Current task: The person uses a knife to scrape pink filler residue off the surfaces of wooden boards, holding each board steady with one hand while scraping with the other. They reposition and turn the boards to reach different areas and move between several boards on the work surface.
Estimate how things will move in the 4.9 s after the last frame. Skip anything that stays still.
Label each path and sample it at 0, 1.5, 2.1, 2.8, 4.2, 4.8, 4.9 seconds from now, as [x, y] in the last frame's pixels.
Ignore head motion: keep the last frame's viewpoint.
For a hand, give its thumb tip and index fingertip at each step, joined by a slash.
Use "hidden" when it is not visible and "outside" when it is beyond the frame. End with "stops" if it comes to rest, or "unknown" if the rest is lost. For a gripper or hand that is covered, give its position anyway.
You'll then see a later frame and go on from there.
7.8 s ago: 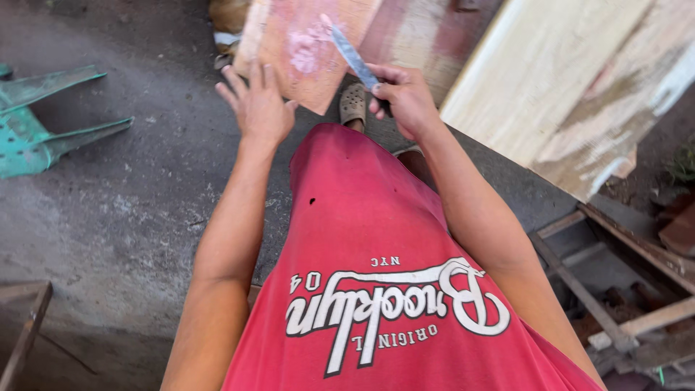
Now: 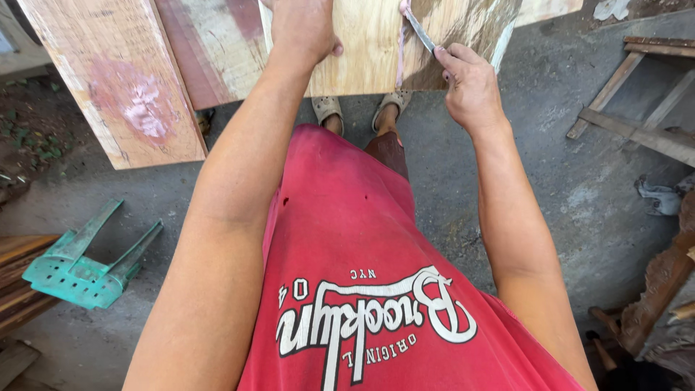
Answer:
knife with dark handle: [426, 40] [436, 39] [439, 35] [444, 46] outside outside outside
right hand: [449, 71]/[436, 50] [459, 67]/[447, 47] [454, 61]/[450, 39] [466, 69]/[458, 50] outside outside outside

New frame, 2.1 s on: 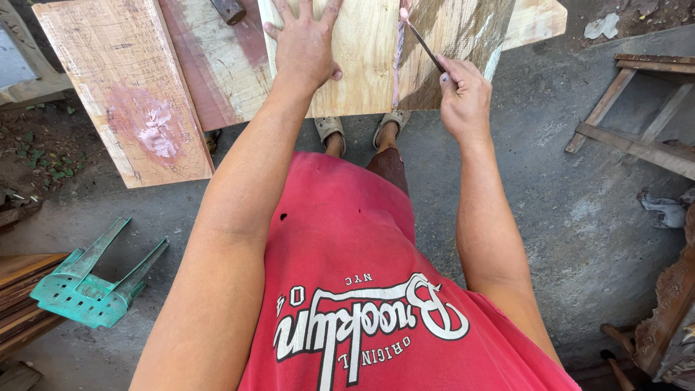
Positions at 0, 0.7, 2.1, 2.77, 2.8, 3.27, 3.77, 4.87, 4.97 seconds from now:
knife with dark handle: [430, 52] [435, 62] outside outside outside outside hidden outside outside
left hand: [341, 73]/outside [346, 71]/outside [327, 77]/outside [323, 80]/outside [322, 79]/outside [313, 79]/outside unknown
right hand: [446, 76]/[441, 56] [458, 84]/[449, 66] outside [444, 16]/outside [448, 2]/outside [430, 19]/[414, 2] outside outside outside

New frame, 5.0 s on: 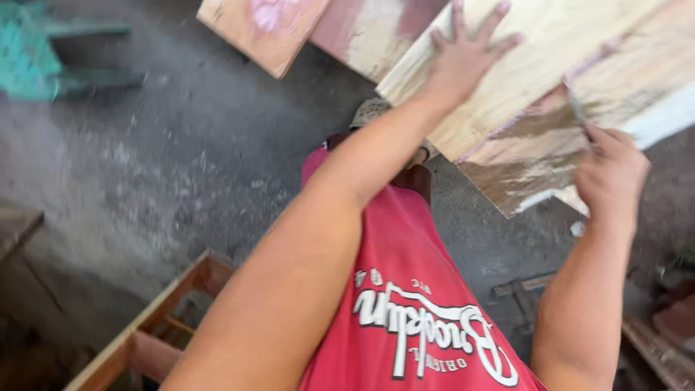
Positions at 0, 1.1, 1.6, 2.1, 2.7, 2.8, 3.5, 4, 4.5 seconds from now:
knife with dark handle: [579, 112] [629, 60] [600, 77] [604, 82] [688, 47] [670, 45] [622, 75] [687, 38] [657, 45]
left hand: [475, 54]/[528, 28] [439, 63]/[509, 35] [446, 63]/[503, 37] [445, 62]/[510, 34] [441, 60]/[514, 33] [443, 62]/[510, 37] [442, 61]/[508, 36] [448, 60]/[512, 37] [449, 61]/[512, 34]
right hand: [591, 146]/[587, 121] [631, 98]/[635, 75] [603, 112]/[604, 89] [625, 100]/[618, 85] [679, 73]/[685, 52] [675, 69]/[682, 43] [646, 87]/[636, 76] [682, 58]/[694, 35] [673, 78]/[673, 53]

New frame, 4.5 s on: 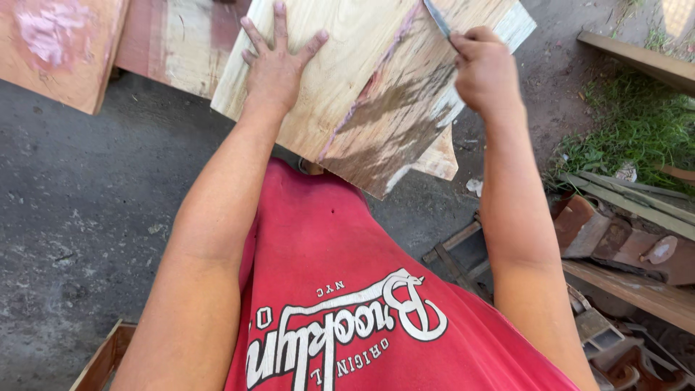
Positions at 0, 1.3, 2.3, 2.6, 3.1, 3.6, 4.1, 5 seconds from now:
knife with dark handle: [440, 22] outside [483, 1] outside [452, 7] [450, 13] [442, 23] [428, 41]
right hand: [459, 48]/[453, 27] [482, 30]/outside [483, 6]/outside [485, 15]/outside [467, 34]/[458, 11] [465, 25]/[456, 10] [486, 23]/[468, 2] [455, 59]/[441, 45]

